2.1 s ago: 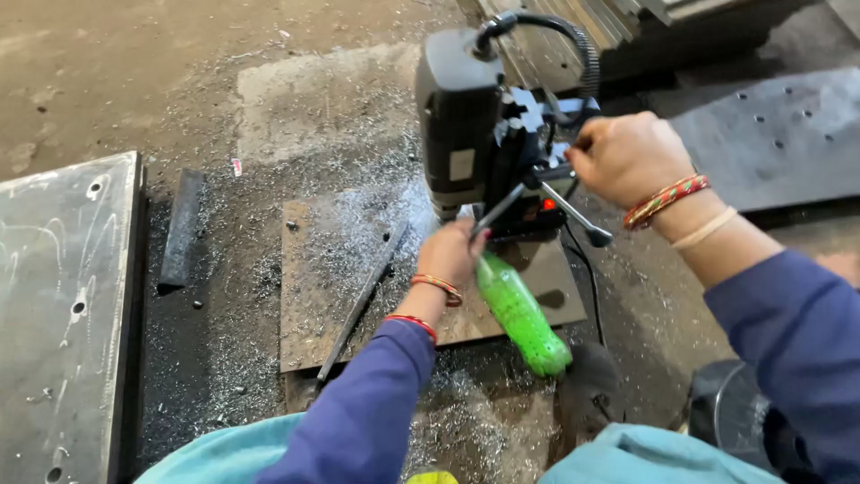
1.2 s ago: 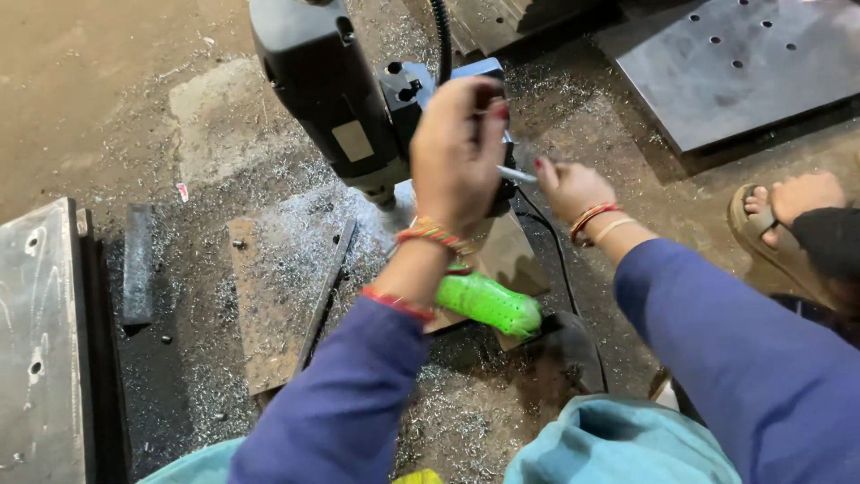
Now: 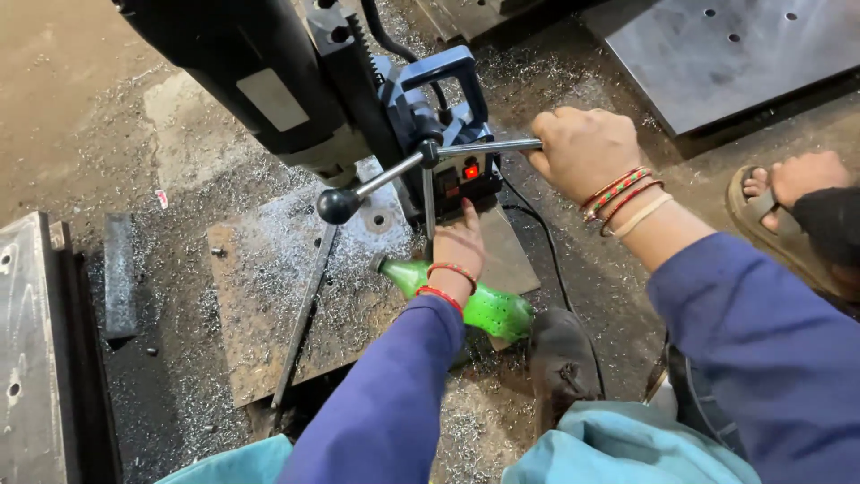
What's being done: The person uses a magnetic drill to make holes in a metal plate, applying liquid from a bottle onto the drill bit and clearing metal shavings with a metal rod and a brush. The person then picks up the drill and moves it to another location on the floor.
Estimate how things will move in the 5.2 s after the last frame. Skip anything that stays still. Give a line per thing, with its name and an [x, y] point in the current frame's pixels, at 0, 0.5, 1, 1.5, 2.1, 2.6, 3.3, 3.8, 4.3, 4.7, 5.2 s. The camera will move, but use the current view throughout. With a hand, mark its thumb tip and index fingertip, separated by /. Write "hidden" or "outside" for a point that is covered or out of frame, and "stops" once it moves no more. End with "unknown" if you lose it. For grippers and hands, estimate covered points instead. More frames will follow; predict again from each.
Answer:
magnetic drill: [365, 108] [369, 105] [367, 112] [392, 132] [400, 99] [400, 108] [389, 121] [395, 111] stops
flat metal rod: [305, 312] [305, 312] [305, 312] [305, 312] [313, 308] [306, 307] [321, 306] [301, 291] [320, 274] [348, 273] [354, 265]
left hand: [471, 235]/[462, 199] [471, 237]/[456, 194] [477, 229]/[452, 191] [319, 337]/[314, 334] [299, 388]/[274, 381] [306, 370]/[305, 374] [321, 352]/[335, 359] [312, 337]/[325, 336] [337, 327]/[346, 313] [370, 333]/[375, 332] [378, 323]/[381, 313]
right hand: [527, 155]/[545, 137] [534, 152]/[548, 137] [524, 161]/[541, 141] [518, 158]/[558, 153] [542, 151]/[553, 148] [544, 143]/[559, 146] [514, 169]/[550, 159] [522, 168]/[548, 164] [521, 169]/[550, 168] [518, 167]/[547, 170] [517, 162]/[550, 170]

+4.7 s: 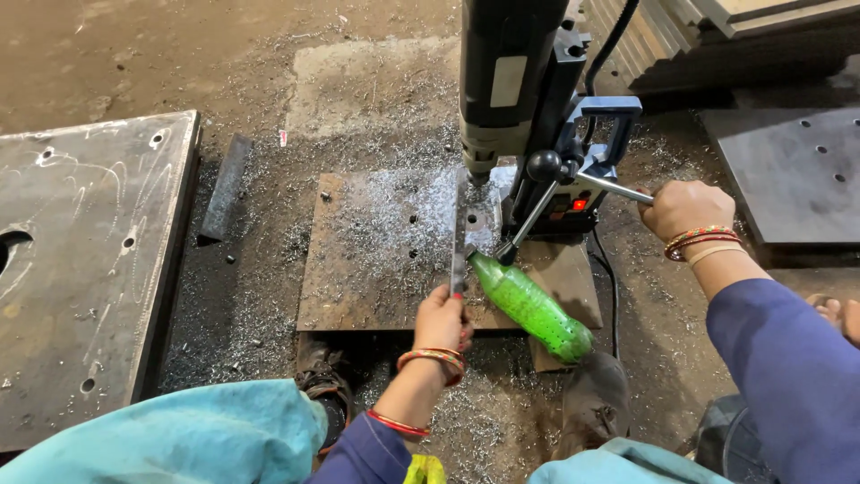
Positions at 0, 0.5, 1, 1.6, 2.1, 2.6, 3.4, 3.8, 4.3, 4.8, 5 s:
flat metal rod: [460, 235] [465, 231] [473, 235] [469, 241] [477, 241] [458, 234] [482, 268] [472, 260] [485, 198] [376, 235] [347, 254]
left hand: [459, 294]/[465, 294] [468, 289]/[472, 282] [479, 293]/[484, 288] [476, 296]/[481, 293] [488, 301]/[495, 291] [477, 300]/[482, 292] [484, 312]/[490, 305] [434, 315]/[440, 301] [446, 269]/[458, 236] [372, 305]/[366, 278] [361, 306]/[347, 287]

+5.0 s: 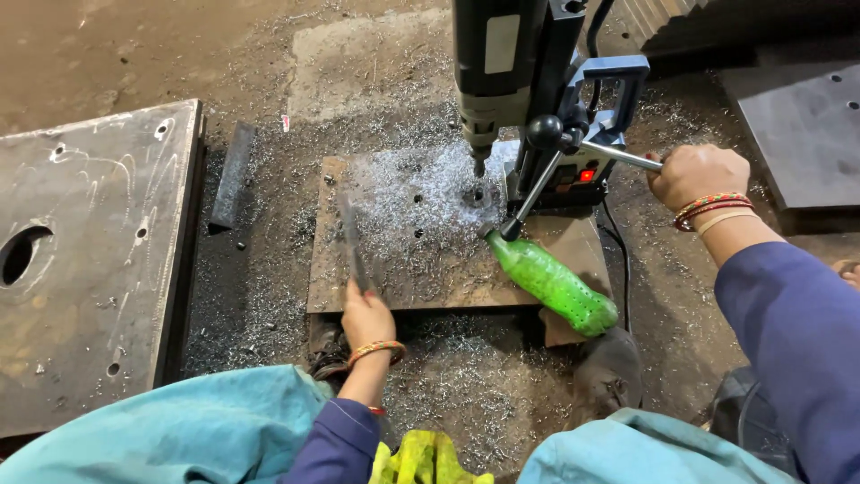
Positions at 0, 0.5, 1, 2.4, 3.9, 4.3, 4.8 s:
green plastic bottle: [552, 284] [552, 284] [552, 284] [552, 284] [552, 284] [552, 284] [572, 251]
flat metal rod: [352, 242] [461, 225] [382, 273] [483, 288] [371, 266] [374, 279] [374, 279]
left hand: [366, 293]/[352, 274] [438, 283]/[438, 260] [383, 336]/[377, 331] [457, 354]/[451, 363] [386, 324]/[360, 321] [575, 292]/[515, 286] [588, 262]/[531, 281]

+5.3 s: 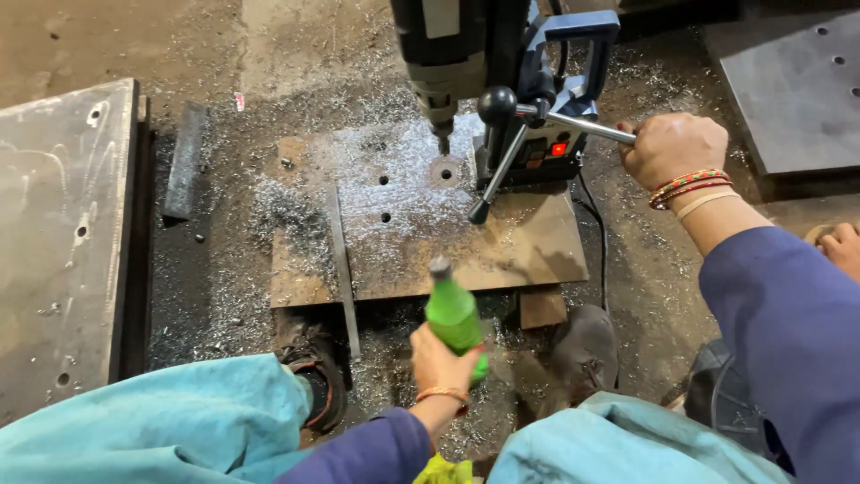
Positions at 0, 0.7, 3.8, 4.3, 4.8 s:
magnetic drill: [497, 70] [501, 69] [499, 82] [515, 78] [511, 78]
green plastic bottle: [454, 320] [416, 318] stops
left hand: [479, 348]/[435, 326] [499, 312]/[464, 265] unknown
right hand: [620, 127]/[654, 156] [619, 129]/[645, 145] [596, 170]/[630, 184] [611, 157]/[647, 166] [607, 165]/[646, 177]

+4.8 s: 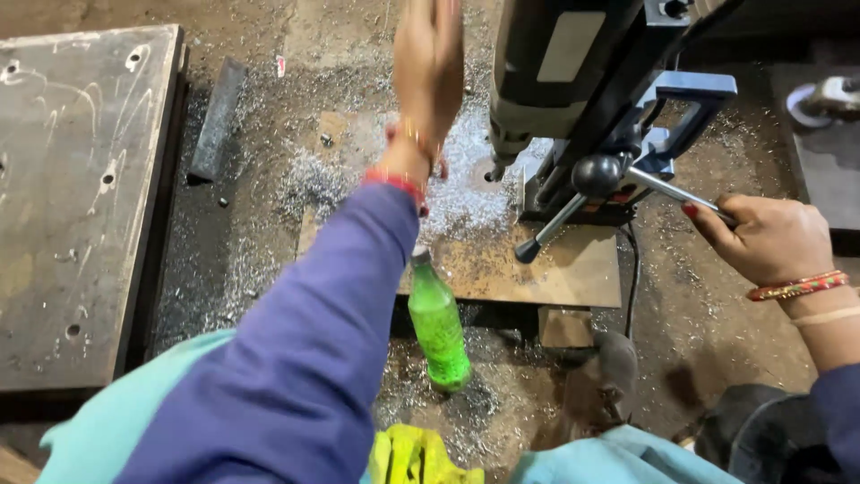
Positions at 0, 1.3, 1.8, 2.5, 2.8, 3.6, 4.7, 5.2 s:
magnetic drill: [598, 97] [610, 111] [613, 114] [595, 100] [596, 94] [584, 124] [568, 110] [586, 113]
left hand: [450, 67]/[443, 57] [460, 200]/[467, 192] [461, 225]/[489, 197] [417, 41]/[407, 21] [656, 134]/[637, 121] [462, 238]/[495, 210] [562, 10]/outside unknown
right hand: [690, 215]/[728, 235] [702, 215]/[738, 229] [702, 215]/[737, 234] [739, 195]/[762, 186] [690, 169]/[727, 138] [652, 230]/[672, 243] [633, 216]/[673, 180] [652, 215]/[675, 166]

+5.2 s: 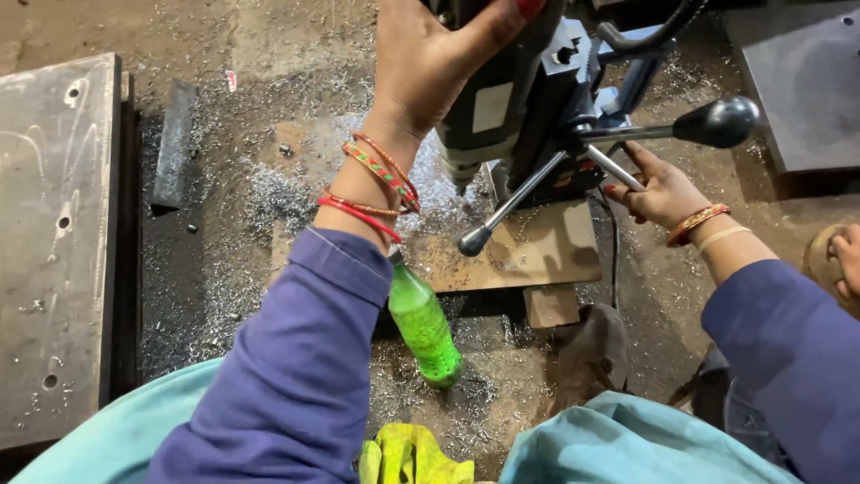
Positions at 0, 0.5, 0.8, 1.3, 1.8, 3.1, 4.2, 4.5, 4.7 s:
magnetic drill: [535, 101] [516, 94] [523, 105] [529, 109] [525, 113] stops
right hand: [611, 196]/[629, 142] [603, 211]/[616, 161] [611, 211]/[623, 159] [628, 205]/[624, 158] [634, 195]/[657, 184] [657, 180]/[682, 173] [655, 182]/[683, 174] [650, 180]/[685, 175] [654, 181]/[680, 170]

